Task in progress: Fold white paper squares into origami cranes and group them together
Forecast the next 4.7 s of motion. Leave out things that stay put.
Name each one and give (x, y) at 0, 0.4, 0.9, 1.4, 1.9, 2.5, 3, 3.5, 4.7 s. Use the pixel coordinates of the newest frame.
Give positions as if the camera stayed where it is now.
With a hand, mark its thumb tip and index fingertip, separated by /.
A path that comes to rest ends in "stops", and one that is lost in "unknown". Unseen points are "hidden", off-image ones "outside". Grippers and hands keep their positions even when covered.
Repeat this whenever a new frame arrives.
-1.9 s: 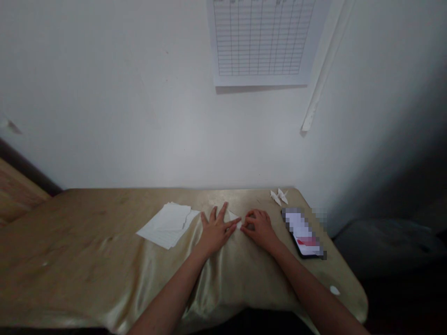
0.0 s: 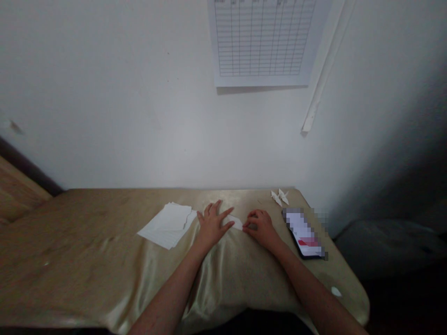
left hand: (231, 223)/(232, 208) (227, 223)/(229, 219) (227, 219)/(228, 219) (230, 218)/(230, 214) (233, 224)/(234, 218) (236, 228)/(239, 221) (237, 230)/(240, 226) (238, 226)/(236, 227) (238, 234)/(239, 226)

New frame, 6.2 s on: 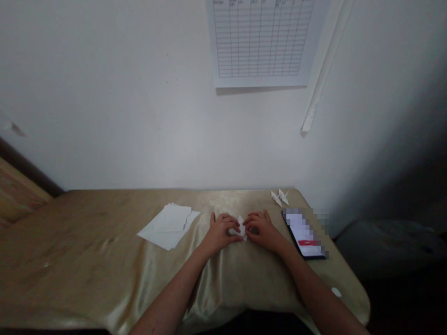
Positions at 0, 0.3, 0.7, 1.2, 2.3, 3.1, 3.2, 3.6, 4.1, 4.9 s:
left hand: (243, 240)/(240, 234) (243, 238)/(241, 230) (240, 232)/(241, 227) (239, 231)/(241, 226) (239, 227)/(239, 226) (239, 227)/(239, 222) stops
right hand: (248, 233)/(245, 234) (248, 228)/(244, 227) (246, 233)/(244, 226) (248, 229)/(243, 230) (244, 224)/(245, 226) (245, 224)/(247, 224) (246, 225)/(247, 223) (246, 226)/(247, 223) (246, 225)/(247, 223) (248, 229)/(244, 223)

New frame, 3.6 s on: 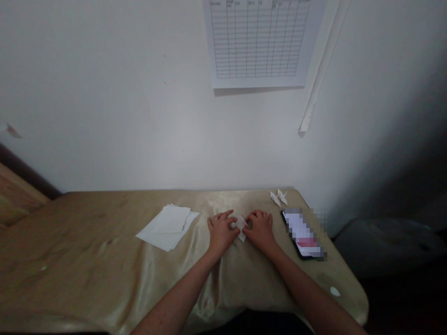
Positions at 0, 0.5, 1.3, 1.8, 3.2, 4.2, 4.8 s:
left hand: (236, 230)/(239, 224) (237, 228)/(238, 223) (236, 229)/(238, 223) (240, 235)/(239, 223) (242, 243)/(238, 222) (238, 222)/(239, 220) (239, 221)/(240, 222)

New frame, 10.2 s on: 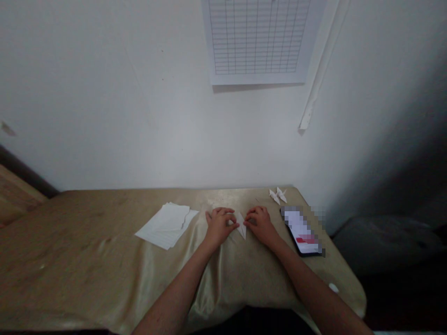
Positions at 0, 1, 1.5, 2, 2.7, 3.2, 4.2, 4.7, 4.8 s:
left hand: (237, 225)/(236, 225) (238, 226)/(236, 225) (238, 225)/(236, 226) (234, 221)/(233, 217) (239, 225)/(243, 215) (240, 224)/(241, 213) (239, 224)/(236, 211) (239, 223)/(231, 208) (238, 223)/(230, 207)
right hand: (245, 223)/(244, 222) (240, 231)/(244, 221) (244, 238)/(245, 219) (244, 227)/(241, 224) stops

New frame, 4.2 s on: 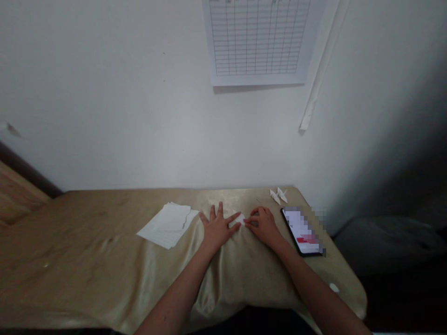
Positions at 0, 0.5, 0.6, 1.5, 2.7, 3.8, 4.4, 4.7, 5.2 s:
left hand: (240, 224)/(237, 211) (239, 223)/(231, 208) (239, 223)/(231, 207) (241, 225)/(241, 214) (241, 224)/(245, 215) (235, 220)/(232, 203) (236, 224)/(238, 221) stops

